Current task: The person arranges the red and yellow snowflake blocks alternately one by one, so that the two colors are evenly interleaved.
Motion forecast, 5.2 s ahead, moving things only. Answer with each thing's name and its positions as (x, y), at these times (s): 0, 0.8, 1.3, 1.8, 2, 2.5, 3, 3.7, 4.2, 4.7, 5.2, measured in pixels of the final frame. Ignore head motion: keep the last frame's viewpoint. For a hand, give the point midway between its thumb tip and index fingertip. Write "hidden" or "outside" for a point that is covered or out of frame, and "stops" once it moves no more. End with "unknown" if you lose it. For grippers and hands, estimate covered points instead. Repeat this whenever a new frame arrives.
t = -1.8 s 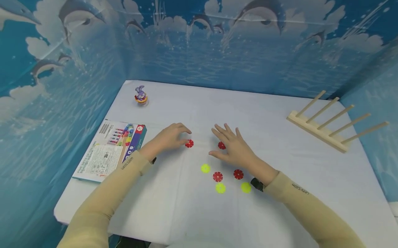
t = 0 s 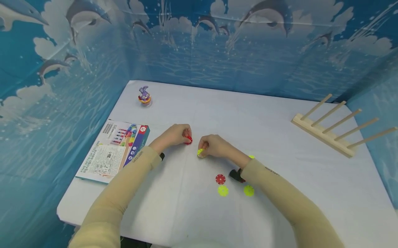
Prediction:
red snowflake block: (188, 140) (178, 131) (177, 131) (177, 131) (177, 132) stops
yellow snowflake block: (200, 152) (186, 131) (186, 131) (185, 132) stops
left hand: (196, 139) (186, 131) (185, 130) (185, 131) (185, 131) (186, 131) stops
right hand: (206, 154) (192, 131) (191, 130) (191, 131) (191, 131) (191, 131) (191, 132) (192, 133) (212, 133) (232, 148) (232, 150)

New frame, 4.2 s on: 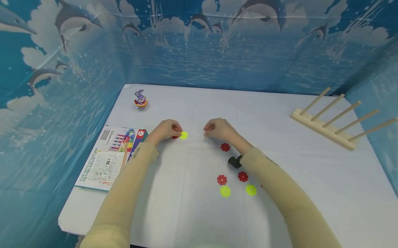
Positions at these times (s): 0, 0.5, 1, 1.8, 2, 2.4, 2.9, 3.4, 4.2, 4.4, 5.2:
red snowflake block: (225, 147) (225, 147) (225, 147) (200, 137) (195, 136) stops
left hand: (187, 133) (187, 133) (187, 134) (187, 134) (187, 134) (187, 134) (187, 134) (188, 134) (196, 134) stops
right hand: (211, 133) (232, 147) (231, 149) (206, 136) (200, 134) (198, 135) (197, 135) (197, 135) (200, 134) (201, 134) (231, 138)

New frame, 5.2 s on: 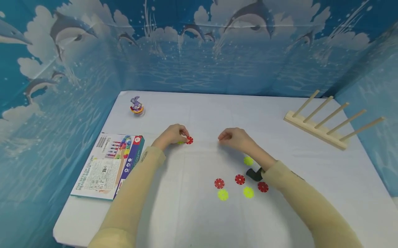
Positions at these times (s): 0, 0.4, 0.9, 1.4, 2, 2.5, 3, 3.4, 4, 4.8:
yellow snowflake block: (249, 161) (249, 161) (249, 161) (245, 158) (209, 140) (198, 139) stops
left hand: (194, 139) (194, 139) (194, 139) (194, 139) (194, 139) (194, 139) (194, 139) (195, 139) (197, 137) (202, 139)
right hand: (226, 141) (250, 155) (252, 161) (249, 160) (217, 139) (206, 137) stops

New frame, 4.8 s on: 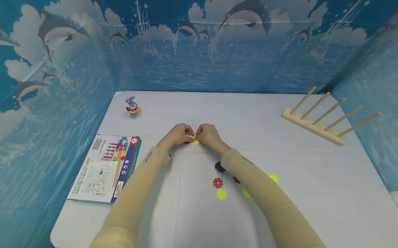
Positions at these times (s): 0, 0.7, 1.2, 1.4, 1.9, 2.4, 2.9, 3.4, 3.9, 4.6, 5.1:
red snowflake block: (218, 183) (218, 183) (218, 183) (218, 182) (218, 182) (217, 182) (210, 147) (205, 139) stops
right hand: (203, 137) (219, 164) (223, 180) (223, 182) (223, 184) (223, 182) (216, 146) (211, 137) stops

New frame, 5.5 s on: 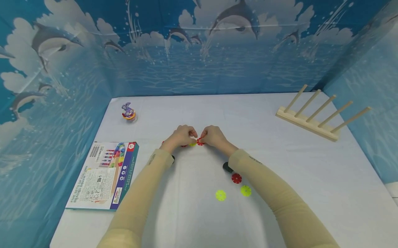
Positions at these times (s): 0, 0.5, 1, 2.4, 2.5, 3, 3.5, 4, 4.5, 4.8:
yellow snowflake block: (221, 195) (221, 195) (221, 195) (219, 194) (219, 194) (218, 185) (214, 144) (210, 140) stops
right hand: (207, 141) (208, 140) (211, 142) (222, 197) (222, 198) (224, 184) (220, 143) (216, 138) stops

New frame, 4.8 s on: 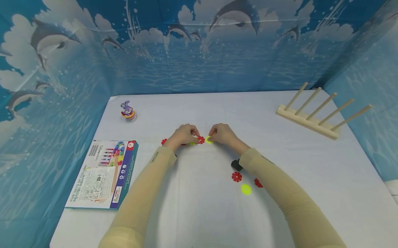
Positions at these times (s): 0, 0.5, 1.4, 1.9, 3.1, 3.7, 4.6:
red snowflake block: (236, 176) (236, 176) (236, 176) (236, 176) (236, 176) (236, 176) (220, 138)
left hand: (205, 140) (206, 139) (213, 139) stops
right hand: (216, 138) (215, 139) (217, 138) (225, 143) (240, 178) (241, 175) (226, 137)

